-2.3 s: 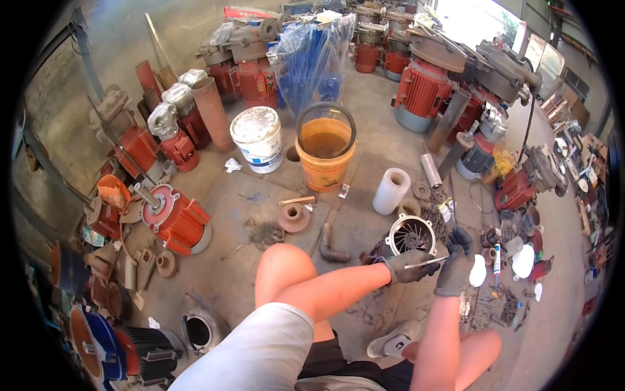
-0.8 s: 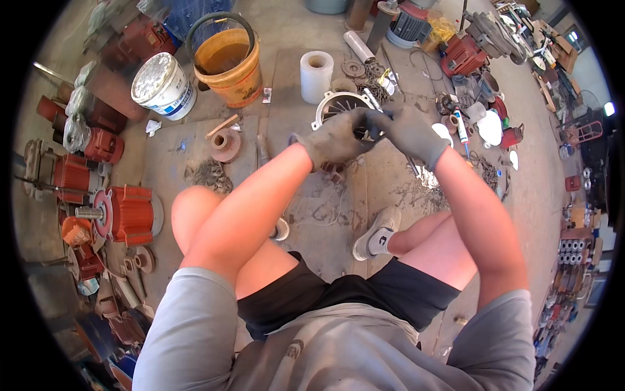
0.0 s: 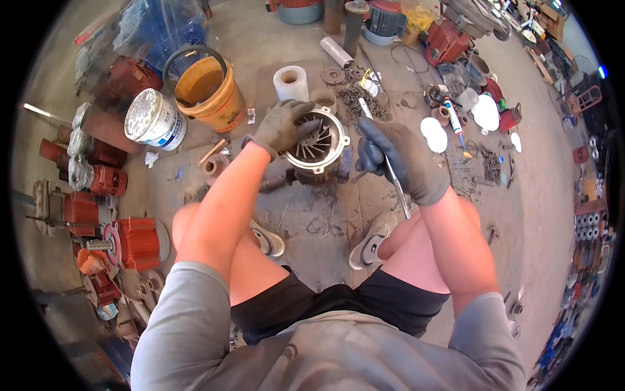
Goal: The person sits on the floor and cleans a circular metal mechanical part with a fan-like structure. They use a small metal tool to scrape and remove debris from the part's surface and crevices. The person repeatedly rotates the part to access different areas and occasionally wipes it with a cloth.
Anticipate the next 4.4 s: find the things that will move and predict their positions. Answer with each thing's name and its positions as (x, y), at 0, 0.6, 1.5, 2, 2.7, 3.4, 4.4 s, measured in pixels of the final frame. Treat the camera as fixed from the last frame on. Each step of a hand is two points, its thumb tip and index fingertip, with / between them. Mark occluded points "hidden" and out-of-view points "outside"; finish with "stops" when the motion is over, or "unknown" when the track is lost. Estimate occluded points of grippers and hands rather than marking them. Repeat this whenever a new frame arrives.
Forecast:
T-handle socket wrench: (392, 172) (384, 152) (374, 133) (362, 140) (339, 149) (354, 148) (359, 154)
left hand: (315, 122)/(309, 104) (323, 143)/(321, 125) (326, 145)/(317, 120) (317, 153)/(323, 126) (337, 167)/(334, 150) (344, 165)/(339, 158) (347, 167)/(343, 159)
right hand: (368, 121)/(371, 161) (376, 104)/(375, 136) (368, 89)/(365, 111) (375, 98)/(354, 117) (358, 133)/(332, 137) (367, 201)/(375, 152) (365, 160)/(352, 158)

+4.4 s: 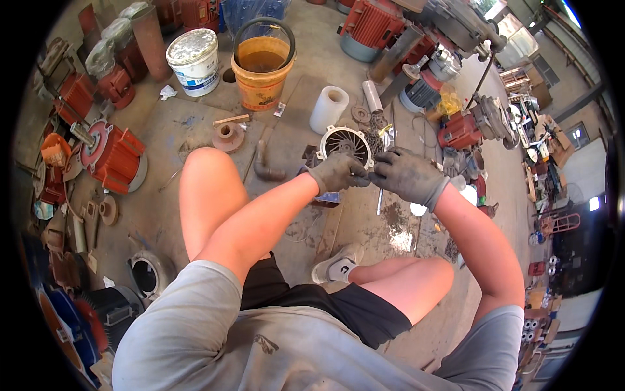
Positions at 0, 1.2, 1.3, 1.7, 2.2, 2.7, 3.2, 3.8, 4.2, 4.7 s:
right hand: (389, 183)/(379, 178) (399, 181)/(397, 148) (387, 185)/(389, 168) (381, 173)/(391, 146) (384, 178)/(385, 136) (389, 177)/(381, 143) (405, 173)/(383, 151) (401, 167)/(390, 140) (395, 183)/(384, 164) (386, 170)/(397, 179)

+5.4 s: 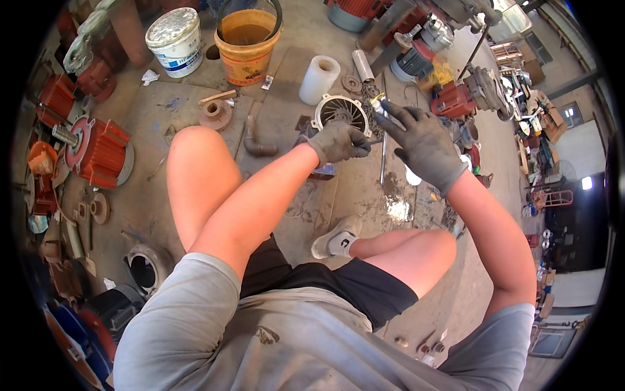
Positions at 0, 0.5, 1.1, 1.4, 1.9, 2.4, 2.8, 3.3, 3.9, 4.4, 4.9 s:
T-handle socket wrench: (384, 143) (385, 144) (373, 137) (376, 143) (383, 145) (383, 144) (377, 135) (383, 142) (381, 141) (383, 132) (362, 122)
left hand: (365, 154)/(364, 148) (363, 155)/(363, 150) (361, 149)/(362, 141) (361, 151)/(363, 143) (363, 152)/(364, 145) (360, 153)/(361, 147) (362, 155)/(363, 149) (362, 155)/(363, 148) (367, 151)/(366, 146) (363, 152)/(364, 146) (350, 156)/(361, 133)
right hand: (392, 142)/(383, 111) (393, 133)/(389, 100) (387, 139)/(355, 136) (388, 140)/(391, 124) (377, 147)/(381, 123) (379, 137)/(396, 125) (386, 140)/(393, 117) (391, 166)/(379, 144) (397, 117)/(388, 110) (401, 160)/(395, 149) (355, 126)/(351, 101)

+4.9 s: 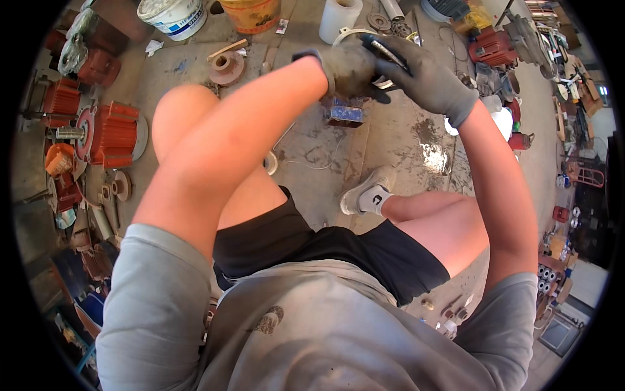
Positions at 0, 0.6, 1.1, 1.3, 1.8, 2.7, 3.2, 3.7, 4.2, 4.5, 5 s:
motor pump with round finned impeller housing: (353, 54) (370, 62) (370, 64) (369, 60) (362, 62) (367, 87) (375, 82) (377, 68) (360, 64) (364, 67) (360, 80)
T-handle socket wrench: (393, 61) (407, 88) (420, 90) (423, 95) (396, 81) (430, 95) (422, 68) (468, 118) (453, 278) (377, 288) (402, 291)
left hand: (380, 101)/(392, 74) (348, 92)/(380, 52) (353, 90)/(381, 50) (352, 93)/(372, 45) (350, 88)/(376, 47) (344, 82)/(374, 47) (334, 84)/(369, 58) (339, 75)/(369, 38) (339, 65)/(350, 33) (341, 68)/(348, 34) (364, 56)/(366, 27)
right hand: (384, 65)/(376, 33) (418, 54)/(431, 49) (444, 46)/(437, 49) (448, 62)/(443, 59) (377, 66)/(382, 94) (418, 40)/(417, 51) (388, 78)/(391, 70) (428, 118)/(423, 114) (445, 298)/(446, 290) (354, 290)/(352, 288) (390, 278)/(386, 279)

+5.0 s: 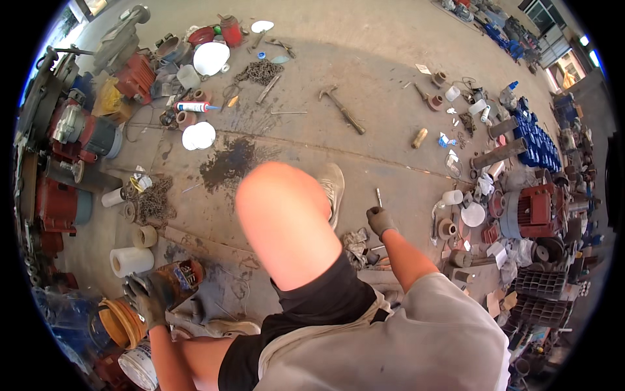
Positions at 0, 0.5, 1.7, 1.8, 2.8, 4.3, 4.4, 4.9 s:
motor pump with round finned impeller housing: (161, 287) (158, 294) (163, 284) (162, 285) (149, 299) stops
small silver open-end wrench: (406, 85) (406, 85) (403, 124) (403, 128) (174, 260) (185, 287) (186, 281) (180, 275)
left hand: (146, 280)/(126, 276) (139, 295)/(124, 291) (138, 288)/(122, 294) (138, 289)/(122, 295) (164, 312)/(130, 301) (165, 313)/(134, 296) stops
right hand: (367, 210)/(370, 210) (382, 147)/(393, 141) (399, 133)/(402, 136) (396, 135)/(397, 138) (182, 250)/(174, 231) (192, 279)/(202, 278) (191, 272)/(201, 272) (184, 262)/(196, 261)

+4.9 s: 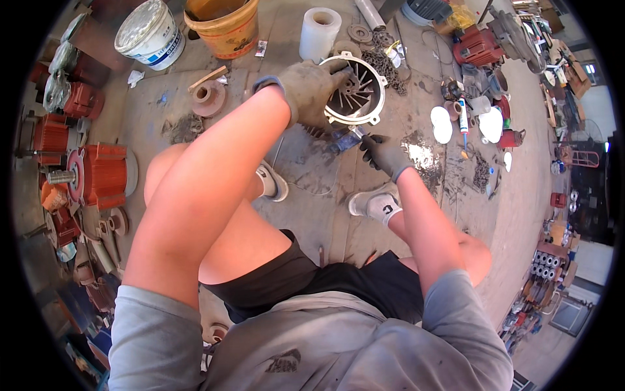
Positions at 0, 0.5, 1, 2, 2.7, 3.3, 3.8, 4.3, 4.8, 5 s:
motor pump with round finned impeller housing: (351, 94) (353, 92) (356, 89) (352, 88) (350, 88) (349, 88) (347, 86) (344, 83) (350, 94) (346, 89)
small silver open-end wrench: (361, 137) (357, 143) (347, 162) (355, 135) (338, 142) (363, 135) (367, 127) (380, 136) (337, 167) (326, 147)
left hand: (333, 128)/(346, 72) (332, 127)/(343, 69) (351, 122)/(344, 73) (329, 97)/(342, 54) (325, 103)/(327, 72) (338, 111)/(330, 79) (338, 118)/(330, 85) (346, 117)/(330, 82) (334, 118)/(348, 66) (328, 115)/(343, 62)
right hand: (366, 136)/(364, 149) (360, 147)/(352, 157) (352, 167)/(345, 175) (362, 139)/(360, 151) (335, 148)/(330, 158) (366, 139)/(361, 153) (372, 127)/(372, 137) (379, 144)/(368, 151) (343, 174)/(335, 184) (333, 154)/(325, 167)

